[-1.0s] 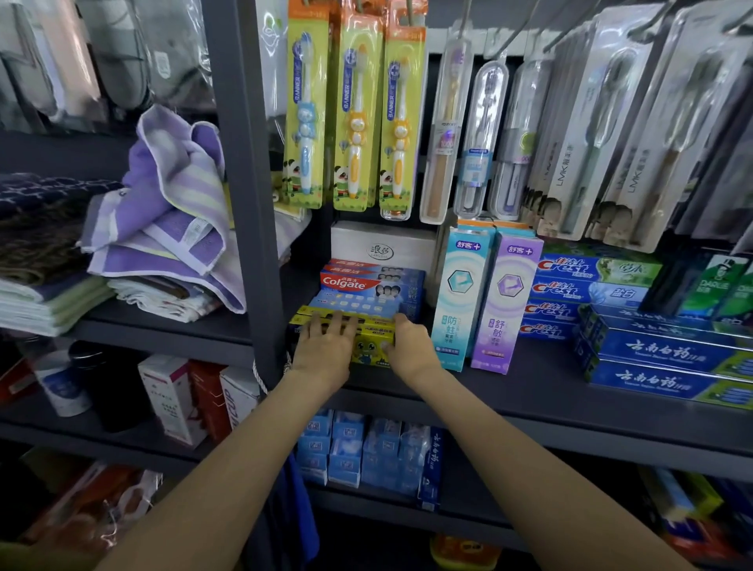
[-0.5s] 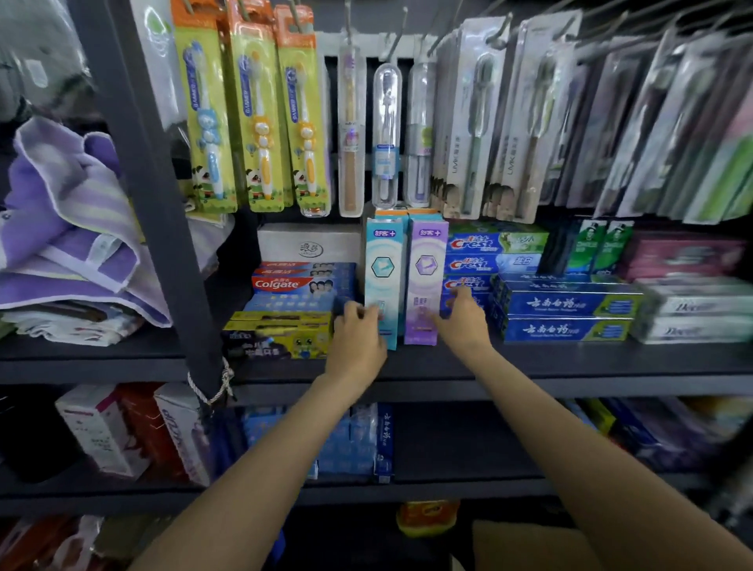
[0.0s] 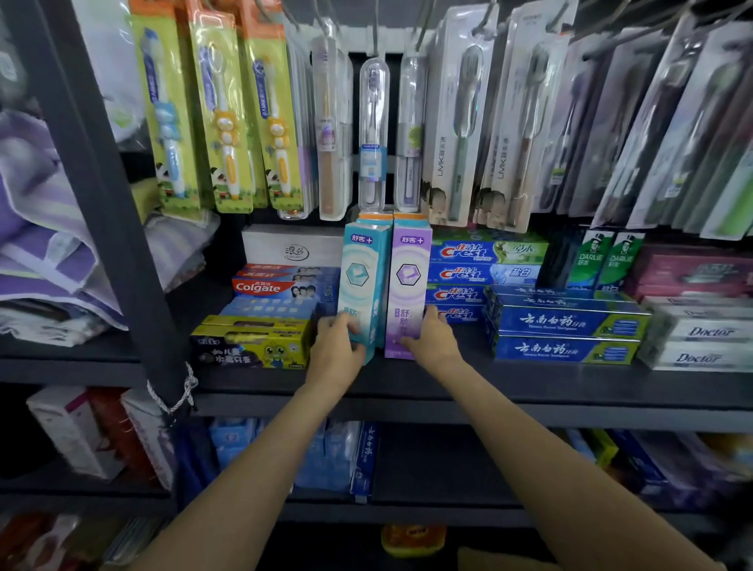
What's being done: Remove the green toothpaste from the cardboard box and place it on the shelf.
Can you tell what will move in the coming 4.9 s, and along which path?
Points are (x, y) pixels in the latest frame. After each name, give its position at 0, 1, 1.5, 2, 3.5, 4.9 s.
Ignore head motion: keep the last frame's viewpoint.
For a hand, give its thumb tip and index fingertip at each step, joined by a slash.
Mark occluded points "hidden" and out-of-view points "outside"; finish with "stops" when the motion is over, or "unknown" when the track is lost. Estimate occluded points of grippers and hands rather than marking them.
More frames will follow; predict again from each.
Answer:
left hand: (359, 345)/(356, 331) (383, 346)/(358, 288) (378, 344)/(353, 289) (378, 347)/(357, 289) (500, 344)/(475, 291) (524, 335)/(499, 286)
right hand: (399, 338)/(424, 313) (391, 334)/(415, 279) (400, 338)/(426, 280) (402, 346)/(428, 284) (545, 326)/(532, 272) (564, 336)/(543, 278)

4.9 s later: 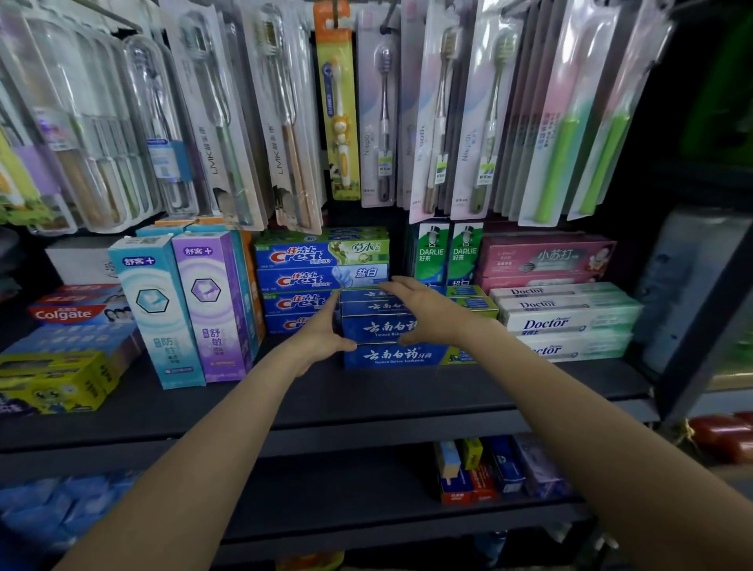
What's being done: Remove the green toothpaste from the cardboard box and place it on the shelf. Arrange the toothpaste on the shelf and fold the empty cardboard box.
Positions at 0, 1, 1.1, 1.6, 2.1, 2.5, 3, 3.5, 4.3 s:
left hand: (358, 345)/(341, 290) (392, 297)/(391, 269) (391, 326)/(395, 300) outside/(357, 530) outside outside outside unknown
right hand: (397, 342)/(377, 280) (424, 282)/(424, 274) (414, 303)/(405, 289) (440, 563)/(425, 506) outside outside outside unknown

